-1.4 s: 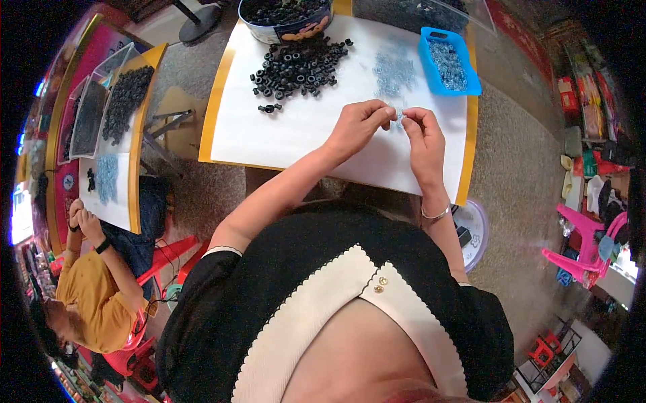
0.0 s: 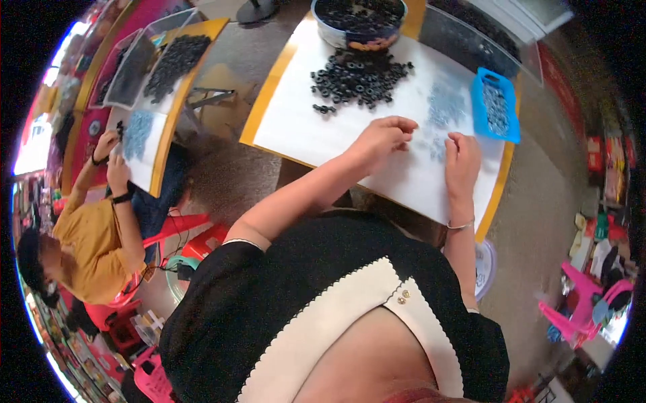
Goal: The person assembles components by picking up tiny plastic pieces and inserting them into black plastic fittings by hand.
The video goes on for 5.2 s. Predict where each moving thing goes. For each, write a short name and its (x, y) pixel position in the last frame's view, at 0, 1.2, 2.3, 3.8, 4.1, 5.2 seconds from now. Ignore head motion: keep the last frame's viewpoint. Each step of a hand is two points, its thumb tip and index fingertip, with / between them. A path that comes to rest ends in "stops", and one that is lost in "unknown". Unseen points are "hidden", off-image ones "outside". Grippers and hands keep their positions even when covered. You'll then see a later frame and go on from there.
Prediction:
left hand: (407, 136)/(414, 128) (422, 139)/(426, 146) (420, 132)/(421, 138) (427, 148)/(428, 142) (433, 146)/(433, 147) (424, 133)/(426, 139)
right hand: (450, 142)/(451, 137) (431, 149)/(435, 145) (437, 146)/(437, 143) (443, 158)/(446, 153) (439, 153)/(442, 149) (441, 150)/(443, 147)

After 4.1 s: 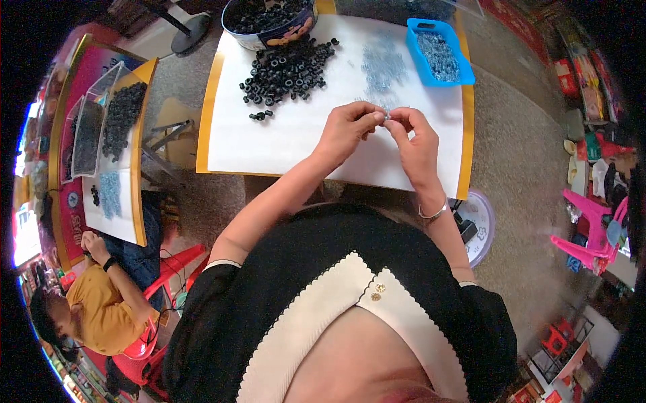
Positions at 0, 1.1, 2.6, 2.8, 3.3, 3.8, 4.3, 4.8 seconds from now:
tiny translucent blue plastic piece: (386, 116) (376, 112) (376, 115) (373, 114) (382, 118) stops
left hand: (382, 116)/(383, 116) (368, 105)/(373, 110) (369, 112)/(377, 114) (366, 111)/(372, 115) (375, 115)/(380, 119) (377, 120)/(382, 119) (380, 120)/(384, 118) (369, 114)/(376, 117)
right hand: (390, 121)/(392, 116) (391, 117)/(392, 113) (393, 123)/(394, 119) (409, 121)/(410, 114) (395, 121)/(396, 123) (388, 123)/(389, 121) (391, 124)/(391, 120) (391, 127)/(390, 123)

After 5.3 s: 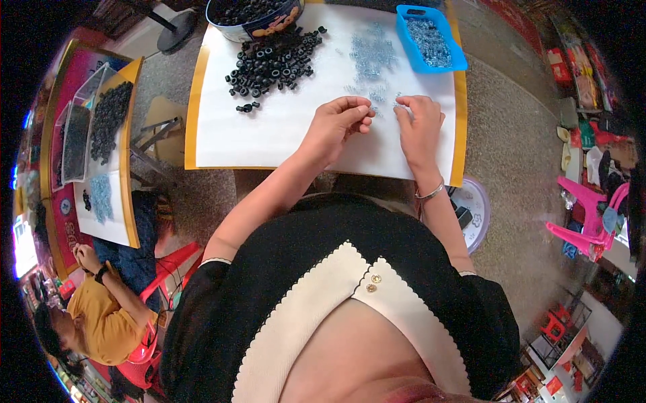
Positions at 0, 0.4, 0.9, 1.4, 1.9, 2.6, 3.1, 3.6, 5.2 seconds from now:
left hand: (364, 104)/(368, 105) (370, 107)/(374, 108) (371, 109)/(373, 110) (374, 117)/(376, 119) (371, 113)/(369, 118) (372, 110)/(375, 117) (371, 110)/(375, 116) (370, 112)/(374, 112) (373, 116)/(375, 107)
right hand: (400, 108)/(402, 102) (384, 108)/(386, 109) (383, 112)/(384, 113) (384, 116)/(386, 119) (381, 119)/(383, 119) (384, 114)/(381, 121) (386, 114)/(386, 114) (383, 116)/(383, 115) (410, 107)/(412, 100)

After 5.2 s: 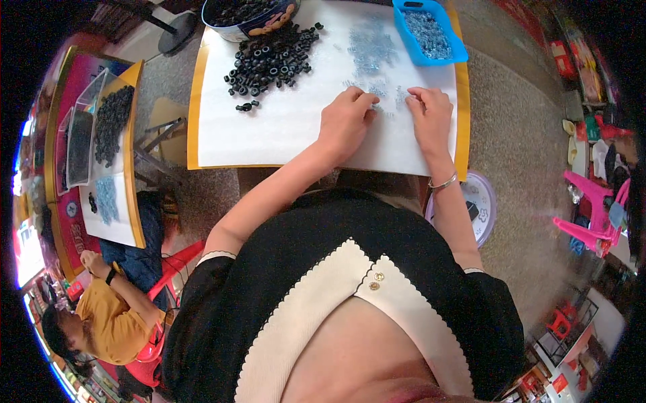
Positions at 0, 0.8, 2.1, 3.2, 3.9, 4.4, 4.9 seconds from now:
left hand: (372, 111)/(375, 101) (369, 96)/(373, 95) (364, 98)/(367, 98) (361, 98)/(363, 96) (359, 100)/(361, 97) (356, 97)/(363, 93) (356, 97)/(364, 100)
right hand: (410, 101)/(412, 94) (387, 105)/(386, 100) (378, 98)/(378, 101) (379, 94)/(378, 93) (380, 100)/(381, 99) (379, 102)/(375, 97) (375, 107)/(375, 96)

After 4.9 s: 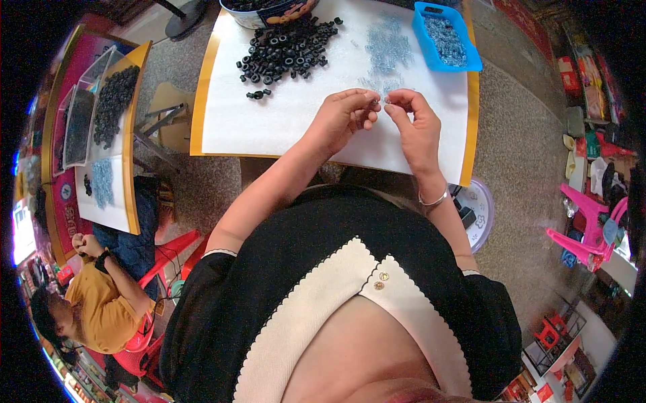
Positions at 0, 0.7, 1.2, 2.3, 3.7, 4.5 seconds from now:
left hand: (371, 95)/(378, 98) (380, 104)/(381, 102) (362, 92)/(370, 92) (372, 98)/(377, 100) (376, 106)/(380, 94) (391, 84)/(397, 80)
right hand: (389, 106)/(390, 95) (391, 104)/(389, 107) (387, 106)/(389, 100) (387, 106)/(387, 101) (401, 98)/(402, 90) (421, 98)/(419, 92)

